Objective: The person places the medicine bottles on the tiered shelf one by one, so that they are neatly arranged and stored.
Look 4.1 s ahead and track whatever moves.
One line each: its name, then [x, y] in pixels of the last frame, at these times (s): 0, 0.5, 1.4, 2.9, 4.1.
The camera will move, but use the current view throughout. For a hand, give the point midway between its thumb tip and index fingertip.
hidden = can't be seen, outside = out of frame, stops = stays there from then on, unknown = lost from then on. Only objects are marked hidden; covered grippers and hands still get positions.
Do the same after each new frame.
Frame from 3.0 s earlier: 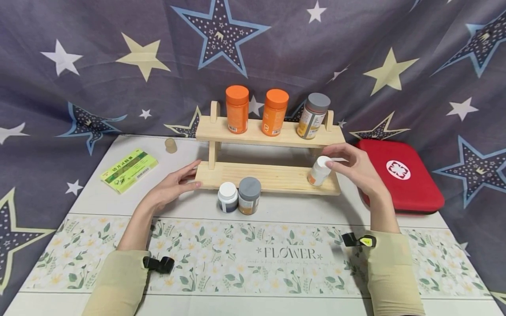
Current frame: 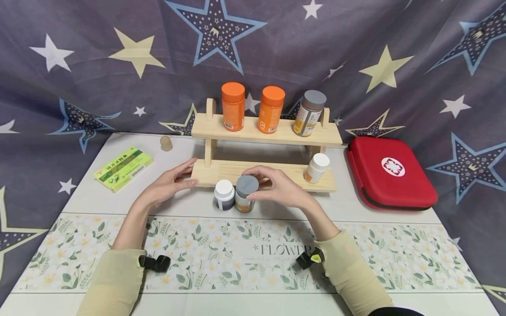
gray-capped bottle with orange and white label: [246, 193] [252, 187] [269, 170] [277, 163] [277, 163]
right hand: [240, 186] [248, 179] [265, 161] [273, 150] [275, 148]

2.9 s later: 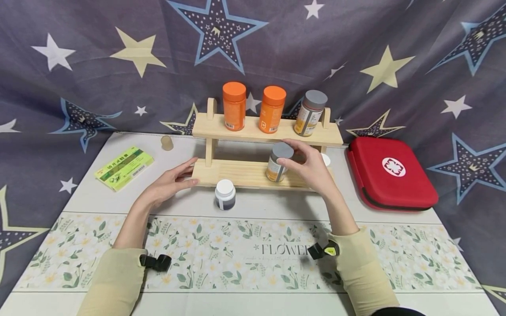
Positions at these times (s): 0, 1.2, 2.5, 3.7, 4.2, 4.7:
right hand: [274, 150] [276, 148] [248, 142] [216, 183] [217, 187] [217, 189]

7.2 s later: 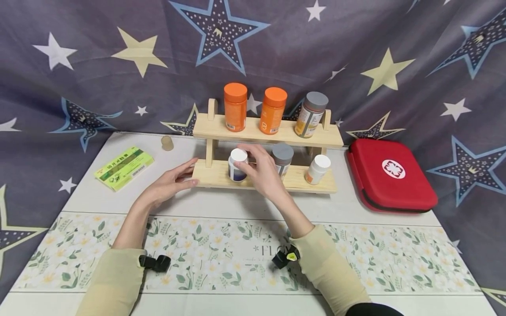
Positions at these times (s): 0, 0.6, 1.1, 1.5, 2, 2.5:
right hand: [231, 156] [232, 155] [232, 155] [231, 153] [235, 150] [267, 138]

